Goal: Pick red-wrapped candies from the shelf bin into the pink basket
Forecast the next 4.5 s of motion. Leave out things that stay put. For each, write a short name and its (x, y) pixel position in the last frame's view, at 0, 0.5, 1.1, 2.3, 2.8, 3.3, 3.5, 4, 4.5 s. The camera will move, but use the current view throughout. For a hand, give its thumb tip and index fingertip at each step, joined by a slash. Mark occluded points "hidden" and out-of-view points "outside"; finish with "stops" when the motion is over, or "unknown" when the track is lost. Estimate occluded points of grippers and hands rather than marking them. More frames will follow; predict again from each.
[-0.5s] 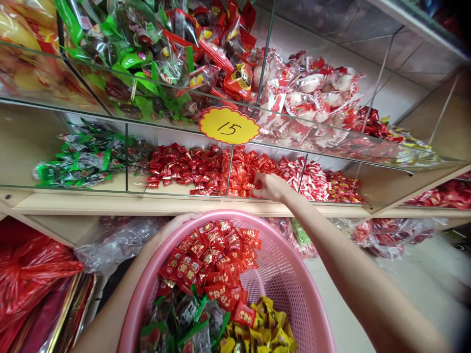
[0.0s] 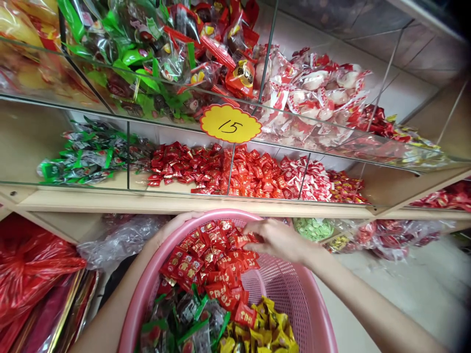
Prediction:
small red-wrapped candy: (245, 239) (234, 237) hidden hidden hidden hidden hidden hidden hidden
right hand: (248, 247)/(244, 240) (242, 232)/(241, 228) (240, 192)/(251, 191) (265, 226)/(263, 219) unknown

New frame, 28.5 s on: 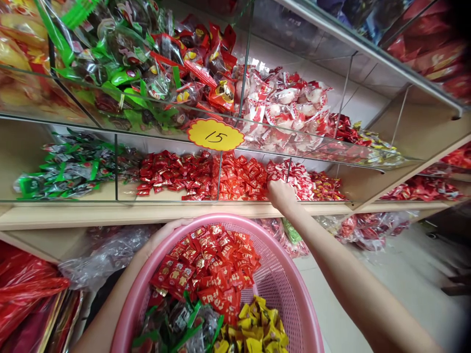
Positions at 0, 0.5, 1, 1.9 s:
small red-wrapped candy: hidden hidden (257, 217) (242, 237)
right hand: (270, 191)/(270, 191) (276, 189)/(271, 191) (272, 216)/(270, 221) (250, 240)/(251, 244)

